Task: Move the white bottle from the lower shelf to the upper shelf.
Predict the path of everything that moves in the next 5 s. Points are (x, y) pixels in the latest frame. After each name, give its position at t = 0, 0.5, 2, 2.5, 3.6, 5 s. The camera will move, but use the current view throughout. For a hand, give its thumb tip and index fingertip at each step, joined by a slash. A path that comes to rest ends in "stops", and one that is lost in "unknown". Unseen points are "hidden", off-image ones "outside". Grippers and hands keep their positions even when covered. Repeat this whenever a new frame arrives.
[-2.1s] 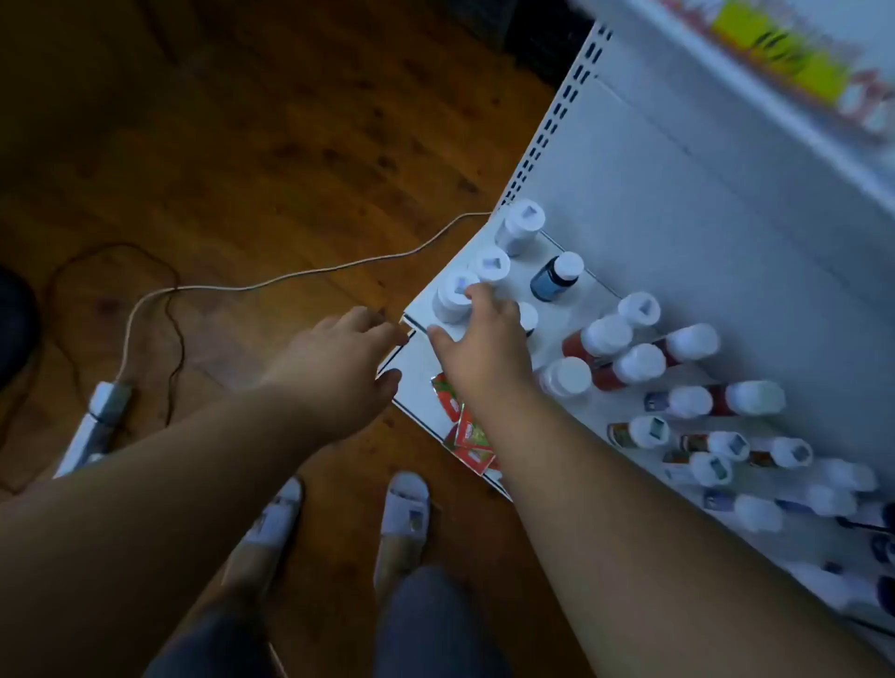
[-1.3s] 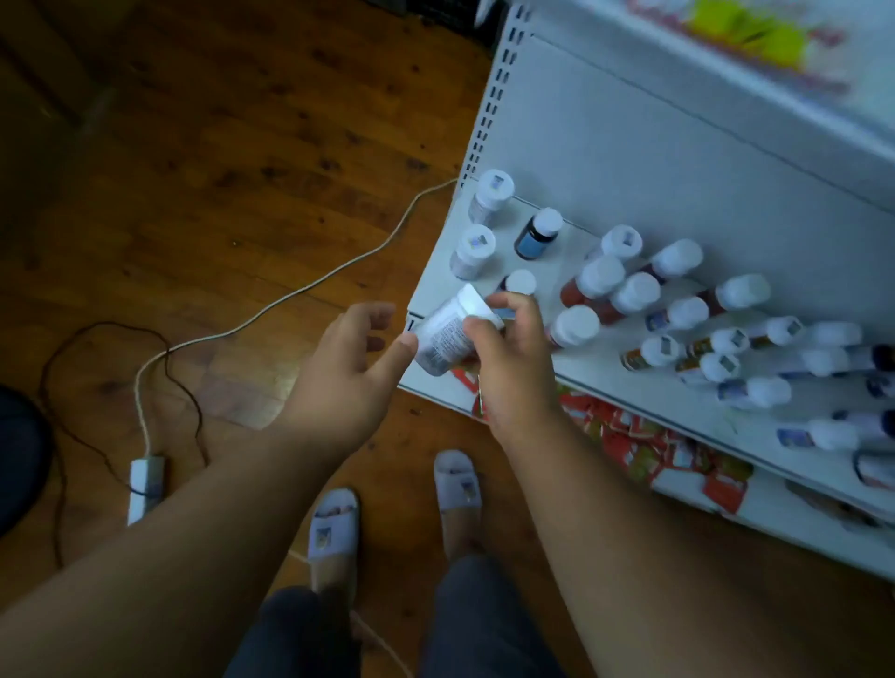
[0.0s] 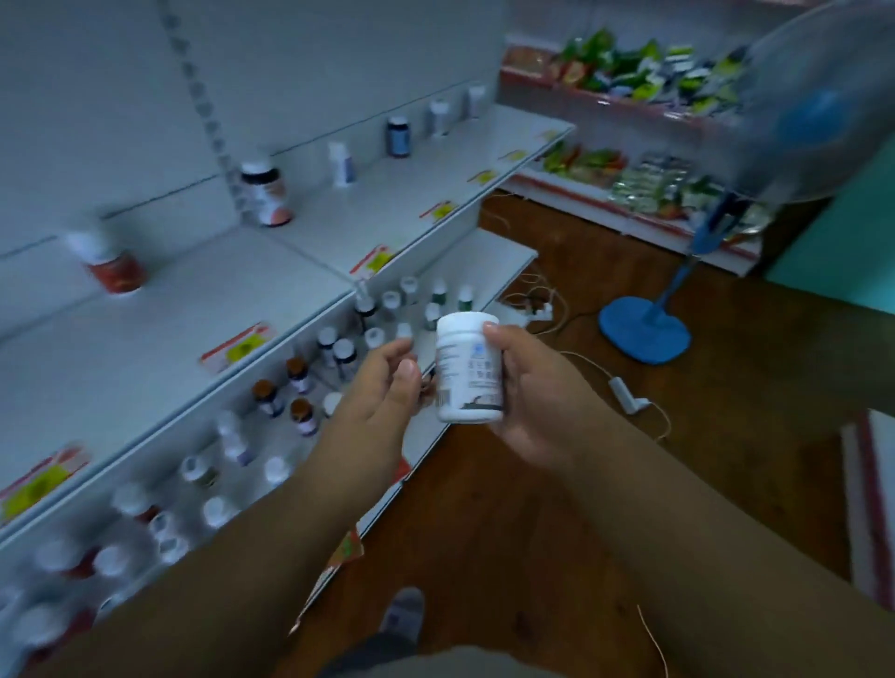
white bottle: (468, 368) (621, 230) (538, 72) (506, 81) (531, 54) hidden
left hand: (406, 350)/(416, 351) (595, 213)/(597, 214) (543, 89)/(507, 88) (508, 104)/(479, 74) (514, 134)/(485, 117) outside
right hand: (476, 330)/(445, 335) (623, 200)/(612, 213) (530, 75)/(523, 69) (497, 93)/(490, 83) (509, 99)/(497, 85) outside

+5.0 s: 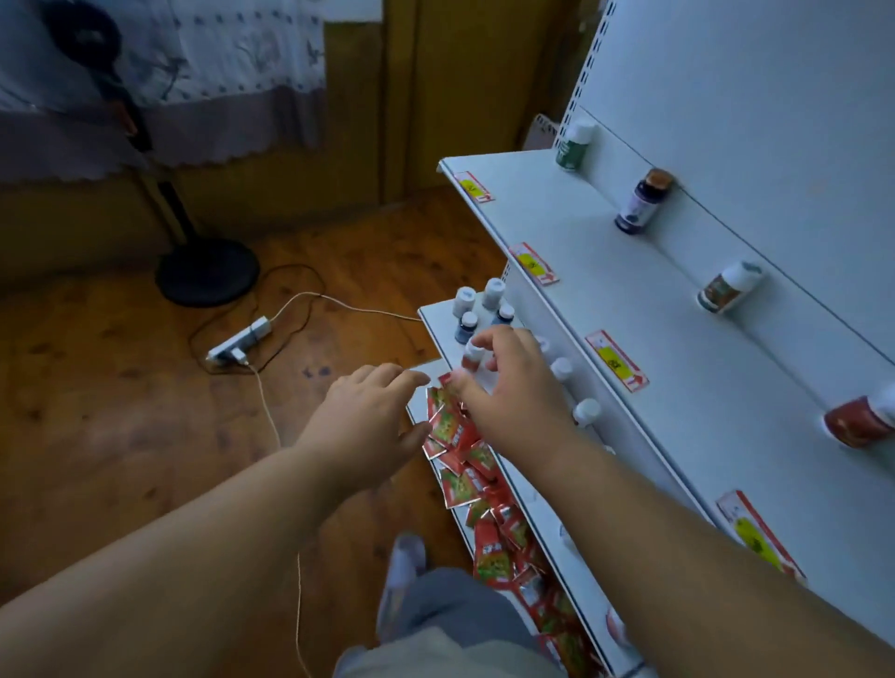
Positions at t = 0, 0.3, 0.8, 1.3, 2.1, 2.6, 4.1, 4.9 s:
white bottle: (463, 302) (463, 302) (463, 302) (459, 296) (411, 280) (387, 290) hidden hidden
left hand: (438, 415)/(435, 366) (396, 303)/(399, 271) (378, 265)/(388, 248) (425, 298)/(434, 278) (386, 244)/(400, 259) (355, 217)/(395, 252) unknown
right hand: (452, 366)/(468, 338) (419, 275)/(433, 256) (396, 255)/(415, 248) (442, 288)/(458, 282) (407, 264)/(418, 261) (399, 262)/(408, 267) unknown

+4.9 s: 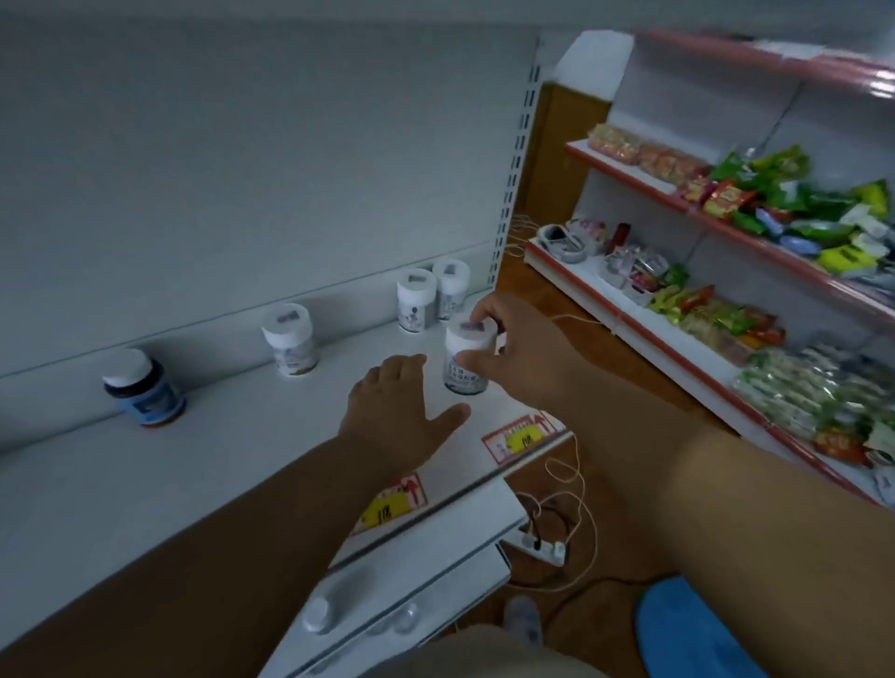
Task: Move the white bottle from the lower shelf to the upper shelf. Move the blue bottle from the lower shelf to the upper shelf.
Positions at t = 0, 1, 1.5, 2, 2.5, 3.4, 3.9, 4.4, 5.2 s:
white bottle: (468, 355) (429, 327) (435, 320) stops
left hand: (465, 401)/(420, 348) (431, 389)/(393, 351) outside unknown
right hand: (459, 351)/(473, 320) (431, 350)/(439, 309) (16, 667)/(27, 578) unknown

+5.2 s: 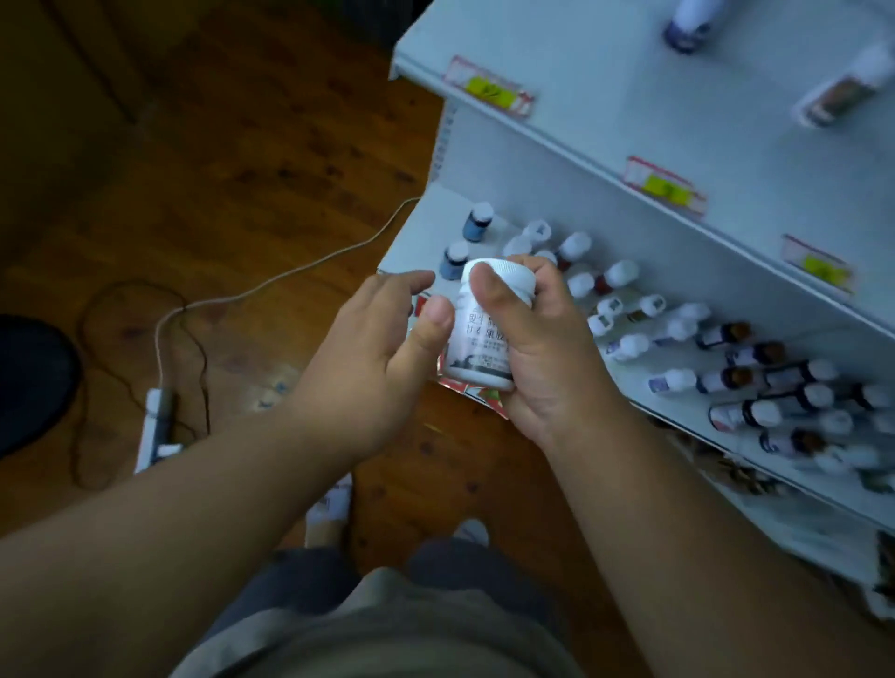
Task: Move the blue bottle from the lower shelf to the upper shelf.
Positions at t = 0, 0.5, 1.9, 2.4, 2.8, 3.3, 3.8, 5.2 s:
white bottle: (488, 324) outside outside outside outside outside outside outside
left hand: (440, 303)/(437, 264) outside outside outside outside outside outside (742, 426)/(692, 368)
right hand: (462, 273)/(480, 267) outside outside outside outside outside outside (710, 378)/(694, 336)

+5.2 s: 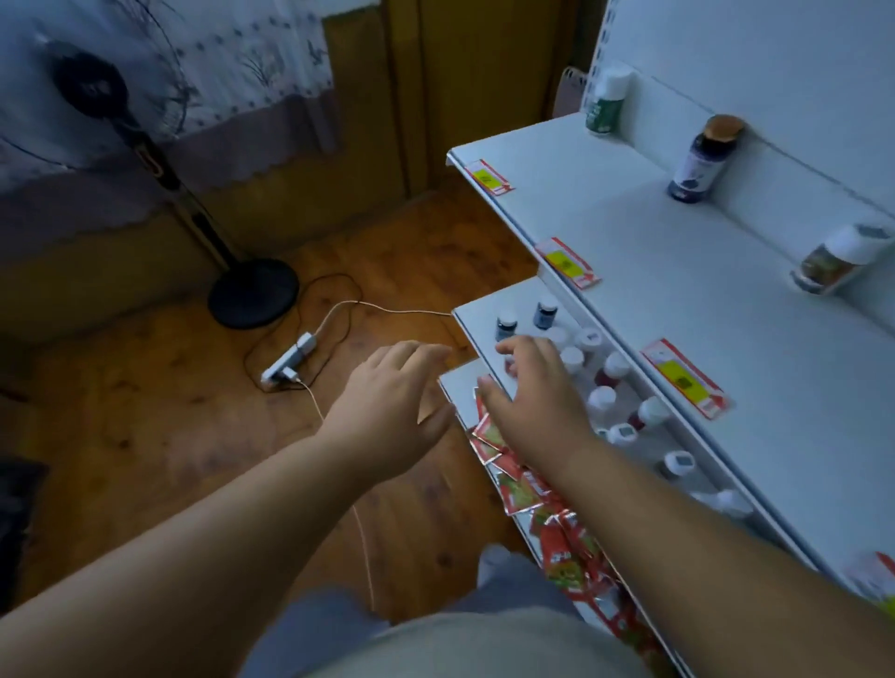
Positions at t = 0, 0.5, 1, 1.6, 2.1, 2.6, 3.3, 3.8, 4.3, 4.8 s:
dark bottle with blue label: (505, 326) (505, 326) (505, 326) (483, 324) (387, 323) (438, 565) hidden hidden hidden hidden
left hand: (458, 401)/(450, 342) (414, 282)/(429, 255) (456, 329)/(467, 307) (460, 310)/(474, 301) (371, 266)/(410, 299) (367, 455)/(494, 496) unknown
right hand: (480, 375)/(494, 347) (434, 297)/(459, 296) (472, 334)/(503, 338) (470, 312)/(494, 319) (409, 305)/(411, 306) (502, 566)/(498, 546) unknown

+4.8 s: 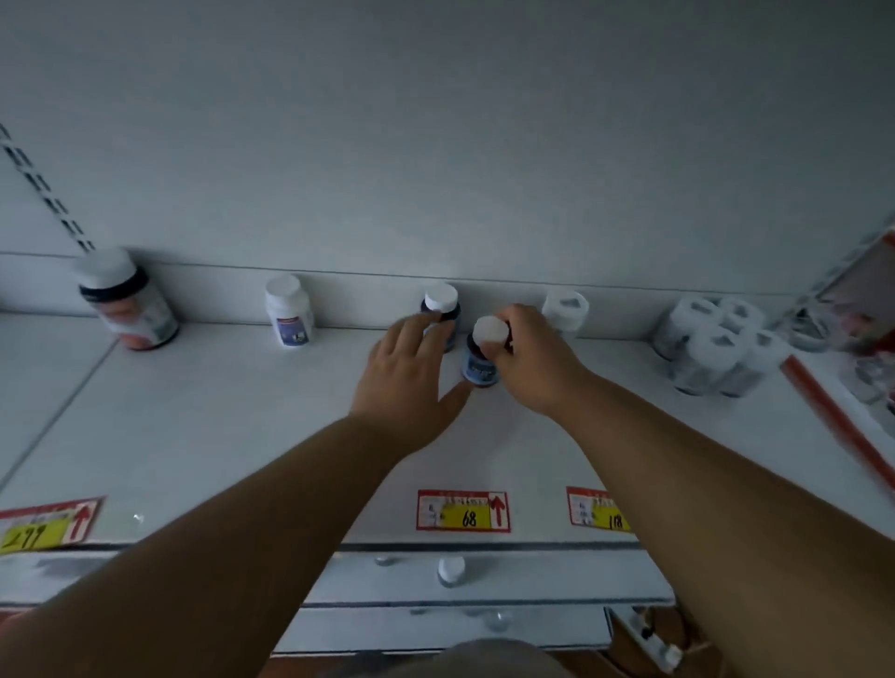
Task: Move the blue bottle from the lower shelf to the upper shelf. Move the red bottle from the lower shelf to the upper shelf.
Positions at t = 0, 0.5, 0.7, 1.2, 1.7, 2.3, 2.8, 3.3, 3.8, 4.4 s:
dark bottle with blue label: (484, 351) (474, 321) (474, 324) (480, 303) (480, 303) hidden hidden hidden hidden hidden
left hand: (468, 380)/(444, 319) (457, 356)/(448, 283) (451, 353)/(450, 285) (408, 407)/(390, 344) outside outside outside outside outside outside
right hand: (489, 341)/(499, 334) (481, 324)/(486, 295) (478, 319)/(484, 293) (411, 350)/(426, 306) outside outside outside outside outside outside

